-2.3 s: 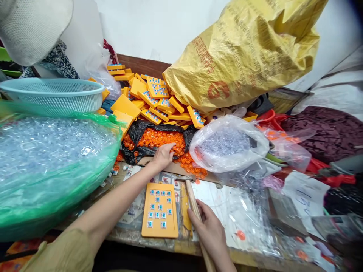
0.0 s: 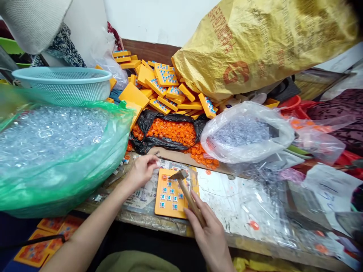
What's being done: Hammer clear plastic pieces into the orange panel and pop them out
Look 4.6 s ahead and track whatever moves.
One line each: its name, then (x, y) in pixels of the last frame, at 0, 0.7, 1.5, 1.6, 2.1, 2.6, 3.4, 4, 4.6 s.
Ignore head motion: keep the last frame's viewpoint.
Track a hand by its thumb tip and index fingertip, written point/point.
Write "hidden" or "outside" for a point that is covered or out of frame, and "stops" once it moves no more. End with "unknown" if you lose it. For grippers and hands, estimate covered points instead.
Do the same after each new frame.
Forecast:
wooden-handled hammer: (190, 199) (196, 194) (203, 198) (204, 199) (202, 199) (203, 196) (210, 197) (207, 197) (202, 200)
small orange cap: (159, 162) (170, 178) stops
small orange cap: hidden hidden hidden hidden (153, 172) (175, 178) stops
small orange cap: hidden hidden hidden hidden hidden hidden hidden (174, 149) (180, 177)
left hand: (155, 163)/(157, 161) (168, 178)/(171, 157) (157, 147)/(159, 147) (158, 149)/(161, 149) (150, 176)/(155, 175) (174, 180)/(179, 164) (167, 147)/(169, 144) (172, 154)/(177, 148) (177, 177)/(181, 162)
right hand: (188, 209)/(190, 189) (197, 206)/(195, 188) (199, 206)/(203, 192) (200, 206)/(204, 192) (198, 207)/(200, 192) (202, 207)/(199, 187) (204, 205)/(208, 191) (203, 204)/(207, 191) (202, 211)/(200, 194)

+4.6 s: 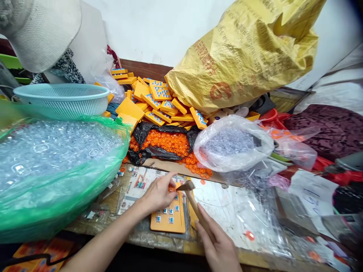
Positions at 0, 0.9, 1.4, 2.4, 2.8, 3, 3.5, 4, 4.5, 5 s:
wooden-handled hammer: (197, 211) (199, 209) (194, 220) (193, 224) (190, 224) (196, 222) (200, 221) (205, 215) (206, 216) (202, 231)
small orange cap: hidden (150, 188) (166, 201) (170, 201) stops
left hand: (173, 189)/(176, 173) (149, 188)/(153, 189) (164, 202)/(168, 194) (169, 205)/(175, 191) (168, 204)/(170, 185) (167, 204)/(170, 185) (164, 184)/(165, 173) (166, 162)/(167, 161) (165, 170)/(169, 168) (171, 213)/(178, 192)
right hand: (198, 223)/(196, 205) (196, 219)/(200, 204) (195, 239)/(192, 216) (196, 242)/(192, 219) (198, 244)/(191, 219) (201, 244)/(195, 219) (199, 235)/(199, 217) (203, 226)/(207, 211) (202, 228)/(206, 211) (206, 254)/(201, 229)

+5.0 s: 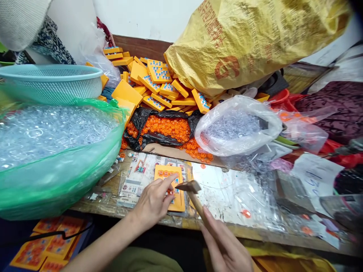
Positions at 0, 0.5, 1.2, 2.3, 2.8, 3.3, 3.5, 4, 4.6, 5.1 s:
wooden-handled hammer: (200, 210) (193, 210) (213, 195) (202, 203) (186, 212) (179, 209) (202, 200) (211, 194) (209, 195) (195, 212)
small orange cap: hidden hidden hidden (165, 178) (160, 190) stops
small orange cap: hidden hidden hidden hidden hidden hidden hidden hidden (175, 154) (167, 191)
left hand: (171, 194)/(178, 175) (170, 193)/(174, 174) (183, 150)/(187, 149) (163, 177)/(168, 168) (159, 191)/(164, 177) (158, 192)/(159, 176) (161, 170)/(162, 164) (174, 152)/(178, 154) (175, 158)/(178, 154) (165, 194)/(171, 178)
right hand: (203, 229)/(200, 208) (203, 231)/(197, 208) (204, 203)/(215, 191) (197, 213)/(201, 195) (188, 227)/(185, 205) (188, 224)/(180, 204) (197, 209)/(202, 193) (204, 202)/(214, 188) (203, 204)/(212, 189) (199, 229)/(194, 207)

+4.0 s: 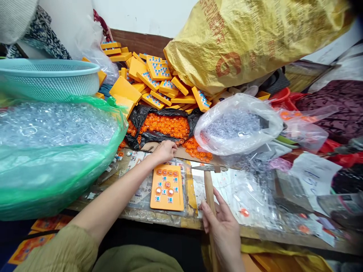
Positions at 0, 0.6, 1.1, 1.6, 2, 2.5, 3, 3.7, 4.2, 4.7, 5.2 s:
orange panel: (167, 187) (167, 187) (167, 187) (167, 187) (167, 187) (167, 187) (167, 187) (168, 186) (171, 192) (177, 198) (175, 200)
wooden-handled hammer: (209, 193) (208, 195) (193, 213) (211, 195) (214, 195) (185, 216) (177, 217) (194, 183) (201, 199) stops
clear plastic sheet: hidden hidden hidden hidden hidden hidden hidden hidden (235, 172) (201, 180) (176, 187)
small orange cap: (159, 172) (159, 172) (159, 172) (159, 172) (159, 172) (159, 172) (159, 172) (159, 172) (162, 174) (166, 179) hidden
small orange cap: (164, 172) (164, 172) (164, 172) (164, 172) (164, 172) (164, 172) (164, 172) (164, 172) (167, 175) (172, 180) hidden
small orange cap: (170, 173) (170, 173) (170, 173) (170, 173) (170, 173) (170, 173) (170, 173) (169, 172) (173, 175) (178, 180) hidden
small orange cap: (176, 174) (176, 174) (176, 174) (176, 174) (176, 174) (176, 174) (176, 174) (174, 172) (179, 176) (184, 181) hidden
small orange cap: (167, 184) (167, 184) (167, 184) (167, 184) (167, 184) (167, 184) (167, 184) (167, 183) (171, 188) (176, 196) hidden
small orange cap: (171, 192) (171, 192) (171, 192) (171, 192) (171, 192) (171, 192) (171, 192) (171, 190) (175, 197) (180, 205) hidden
small orange cap: (158, 191) (158, 191) (158, 191) (158, 191) (158, 191) hidden hidden (158, 190) (161, 195) (165, 205) hidden
small orange cap: hidden (173, 153) (165, 190) (164, 191) (164, 191) (164, 191) (164, 191) (164, 191) (168, 197) (173, 205) hidden
small orange cap: hidden hidden hidden hidden (174, 156) (157, 197) (156, 198) (159, 199) (161, 205) (166, 215) (168, 222)
left hand: (173, 151)/(177, 153) (173, 157)/(177, 153) (164, 193)/(169, 178) (173, 147)/(177, 147) (174, 157)/(175, 147) (156, 200)/(160, 185) (154, 200)/(156, 186) (160, 178)/(152, 166) (171, 184)/(171, 176) (168, 182)/(172, 177) (169, 186)/(171, 177)
right hand: (202, 201)/(212, 187) (201, 203)/(210, 188) (197, 229)/(192, 207) (206, 203)/(214, 189) (207, 202)/(216, 189) (193, 235)/(187, 211) (189, 239)/(179, 216) (192, 198)/(183, 184) (236, 170)/(228, 160) (213, 178)/(213, 170) (180, 189)/(187, 179)

